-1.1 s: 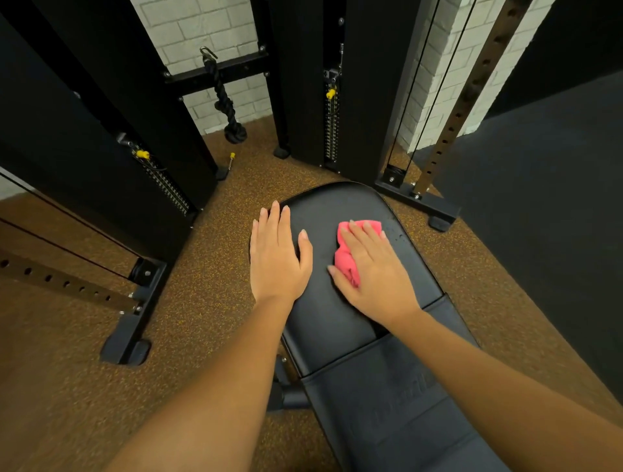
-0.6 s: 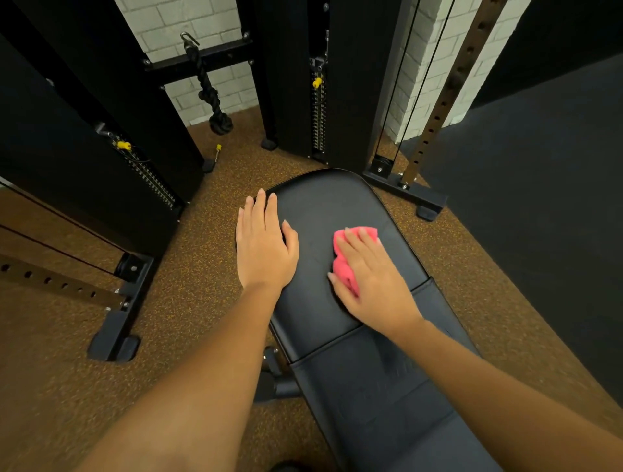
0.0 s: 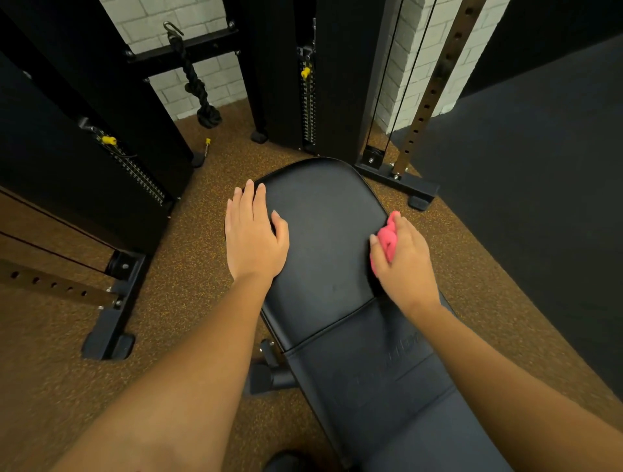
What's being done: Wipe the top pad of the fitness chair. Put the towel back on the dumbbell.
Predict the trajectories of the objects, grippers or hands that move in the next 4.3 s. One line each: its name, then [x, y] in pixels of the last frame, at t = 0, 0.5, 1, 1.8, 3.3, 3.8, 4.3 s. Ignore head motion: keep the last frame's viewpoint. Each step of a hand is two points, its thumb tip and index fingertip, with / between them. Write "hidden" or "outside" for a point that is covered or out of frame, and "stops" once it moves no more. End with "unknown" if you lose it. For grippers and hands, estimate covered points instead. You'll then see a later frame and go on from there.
pink towel: [388, 239] [421, 278] [407, 282] [276, 202] [248, 452] outside outside
left hand: [270, 211]/[256, 184] [271, 211]/[257, 184] [255, 207]/[240, 175] [212, 317]/[223, 307] outside/[170, 459] outside outside
right hand: [370, 237]/[394, 209] [419, 270]/[415, 272] [396, 282]/[412, 267] [269, 204]/[278, 179] [240, 434]/[264, 412] outside outside

